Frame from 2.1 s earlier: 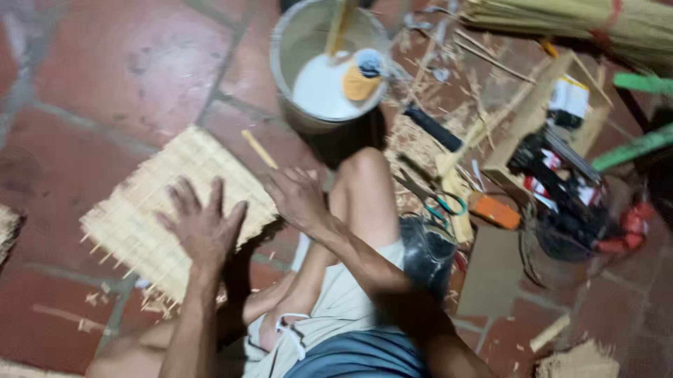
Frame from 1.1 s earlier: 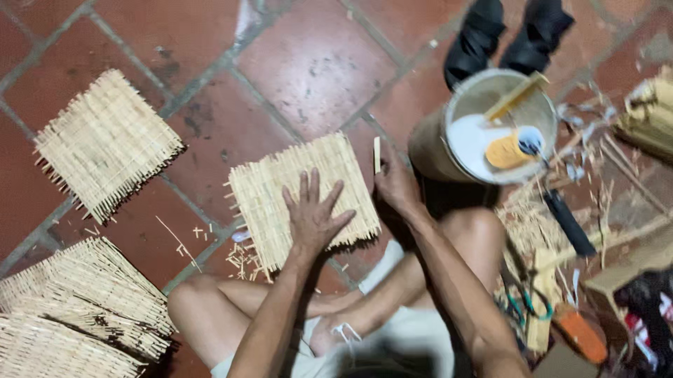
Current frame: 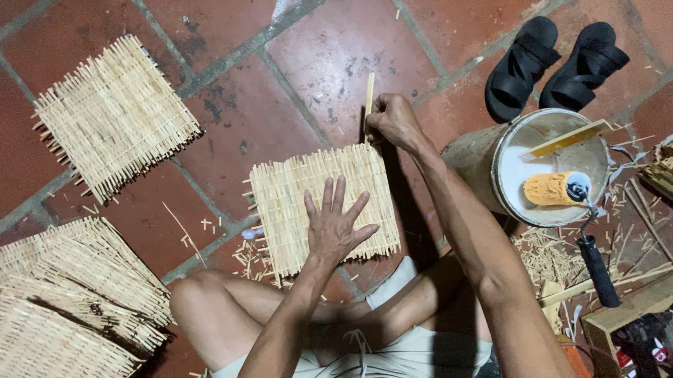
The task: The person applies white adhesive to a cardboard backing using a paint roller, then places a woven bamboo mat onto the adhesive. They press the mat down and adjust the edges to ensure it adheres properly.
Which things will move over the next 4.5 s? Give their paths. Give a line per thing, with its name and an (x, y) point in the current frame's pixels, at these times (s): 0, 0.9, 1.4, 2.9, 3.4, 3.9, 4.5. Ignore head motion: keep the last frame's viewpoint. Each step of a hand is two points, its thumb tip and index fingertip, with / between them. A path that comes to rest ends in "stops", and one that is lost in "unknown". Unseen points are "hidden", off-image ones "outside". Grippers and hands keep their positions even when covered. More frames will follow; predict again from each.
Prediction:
thin flat bamboo stick: (369, 108) (352, 104) (313, 116) (407, 168) (396, 230) (386, 285) (384, 284)
left hand: (377, 229)/(366, 194) (378, 227)/(368, 191) (377, 225)/(364, 198) (372, 217)/(370, 191) (367, 219)/(366, 195) (368, 221)/(366, 195) (373, 236)/(365, 197)
right hand: (369, 119)/(370, 118) (351, 116)/(353, 116) (316, 127)/(318, 126) (403, 181)/(405, 172) (403, 290)/(393, 281) (382, 282)/(379, 272) (380, 278)/(378, 270)

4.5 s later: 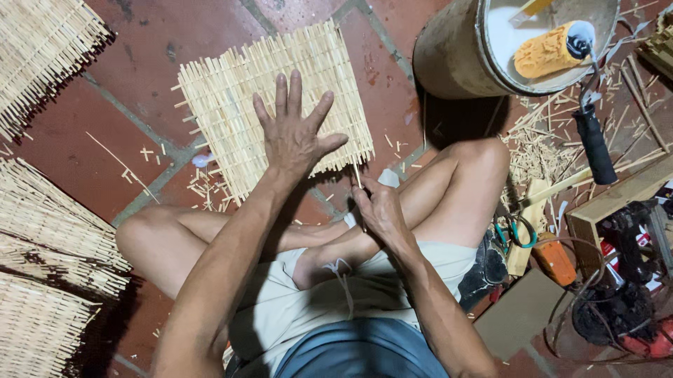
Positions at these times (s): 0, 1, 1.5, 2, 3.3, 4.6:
thin flat bamboo stick: (362, 194) (356, 197) (359, 203) (356, 202) (338, 198) (303, 211)
left hand: (345, 142)/(331, 96) (337, 143)/(323, 100) (329, 146)/(315, 104) (329, 144)/(317, 104) (315, 132)/(314, 95) (318, 127)/(317, 90)
right hand: (357, 187)/(355, 181) (353, 191)/(348, 181) (354, 197)/(351, 185) (353, 194)/(349, 188) (332, 196)/(332, 190) (296, 210)/(298, 204)

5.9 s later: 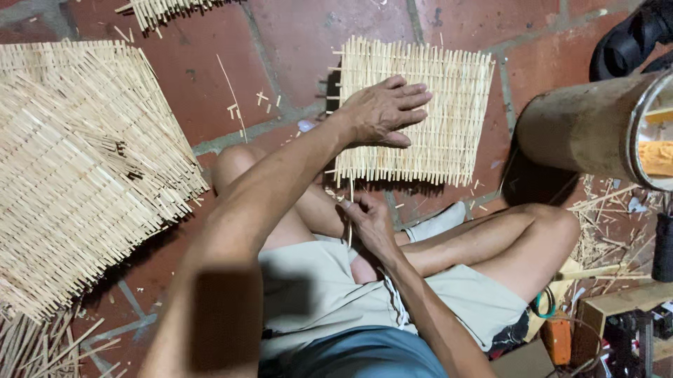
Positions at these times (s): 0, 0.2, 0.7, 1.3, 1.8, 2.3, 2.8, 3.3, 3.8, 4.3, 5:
thin flat bamboo stick: (351, 212) (353, 211) (355, 213) (354, 210) (382, 225) (382, 216) (390, 217) (396, 215) (404, 217) (399, 217) (412, 220)
left hand: (406, 148)/(423, 115) (407, 147)/(424, 113) (411, 146)/(429, 110) (414, 145)/(431, 110) (407, 149)/(423, 119) (404, 155)/(423, 121) (400, 156)/(419, 122) (422, 158)/(413, 126) (419, 155)/(430, 120) (415, 159)/(427, 124) (414, 162)/(423, 124)
right hand: (345, 203)/(343, 204) (346, 202)/(344, 200) (350, 209)/(349, 208) (350, 207)/(350, 210) (378, 219)/(376, 217) (379, 207)/(376, 214) (384, 215)/(381, 216) (392, 205)/(388, 203) (400, 207)/(396, 206) (396, 207)/(390, 209) (412, 211)/(406, 211)

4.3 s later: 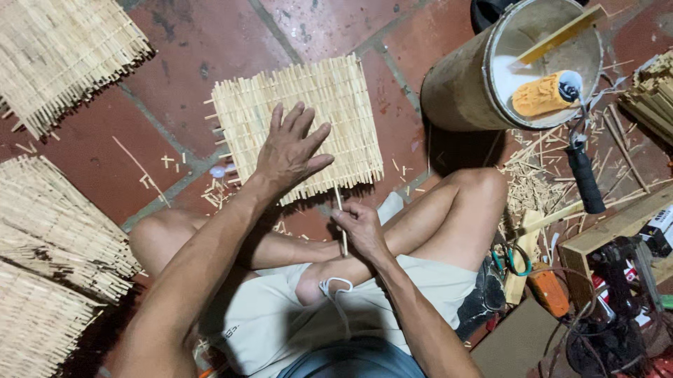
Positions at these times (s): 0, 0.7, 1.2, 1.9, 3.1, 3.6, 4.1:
thin flat bamboo stick: (342, 220) (357, 219) (355, 217) (365, 217) (375, 215) (373, 213) (367, 214)
left hand: (330, 163)/(328, 128) (329, 166)/(325, 129) (331, 168)/(326, 129) (330, 168)/(335, 136) (356, 157)/(367, 139) (355, 157)/(365, 139) (354, 153)/(358, 130)
right hand: (334, 212)/(332, 215) (352, 211)/(349, 212) (350, 208)/(346, 210) (358, 204)/(355, 205) (370, 205)/(365, 206) (369, 203)/(365, 205) (362, 206)/(358, 205)

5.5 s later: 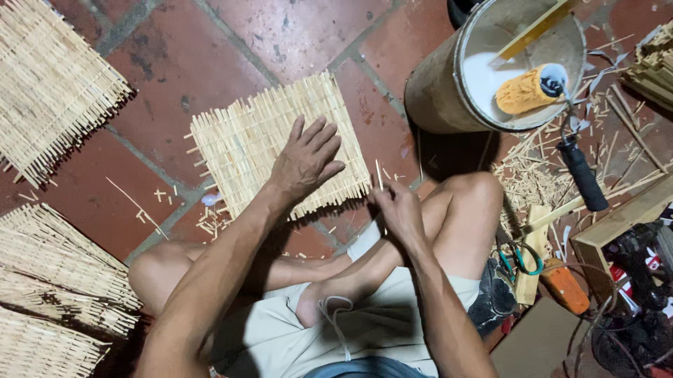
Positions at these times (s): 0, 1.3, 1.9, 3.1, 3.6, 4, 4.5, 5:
thin flat bamboo stick: (382, 195) (315, 36) (309, 33) (290, 31) (275, 36) (262, 48) (242, 56) (232, 52)
left hand: (343, 167)/(336, 141) (349, 174)/(340, 139) (350, 173)/(340, 137) (351, 173)/(341, 136) (351, 173)/(340, 136) (352, 172)/(338, 139) (348, 171)/(334, 153) (337, 168)/(317, 133)
right hand: (377, 193)/(381, 196) (309, 37)/(318, 57) (301, 38)/(312, 59) (280, 40)/(290, 59) (266, 43)/(277, 63) (253, 51)/(269, 68) (236, 61)/(254, 79) (224, 54)/(242, 71)

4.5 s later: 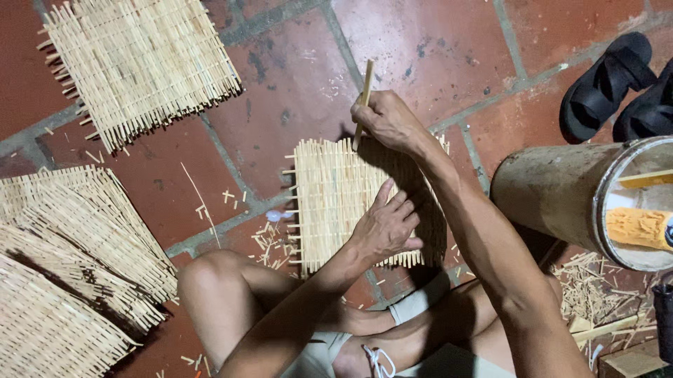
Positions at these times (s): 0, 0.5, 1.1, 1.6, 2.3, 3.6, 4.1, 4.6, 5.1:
thin flat bamboo stick: (363, 105) (354, 97) (346, 101) (349, 91) (326, 101) (371, 70) (338, 107) stops
left hand: (419, 244)/(409, 220) (417, 243)/(405, 199) (407, 242)/(397, 202) (404, 242)/(396, 200) (393, 239)/(381, 197) (393, 242)/(387, 191) stops
right hand: (355, 108)/(365, 129) (347, 97)/(354, 116) (338, 104)/(343, 123) (340, 93)/(345, 112) (318, 102)/(333, 119) (353, 77)/(355, 95) (330, 107)/(337, 123) (325, 107)/(328, 124) (336, 104)/(337, 121)

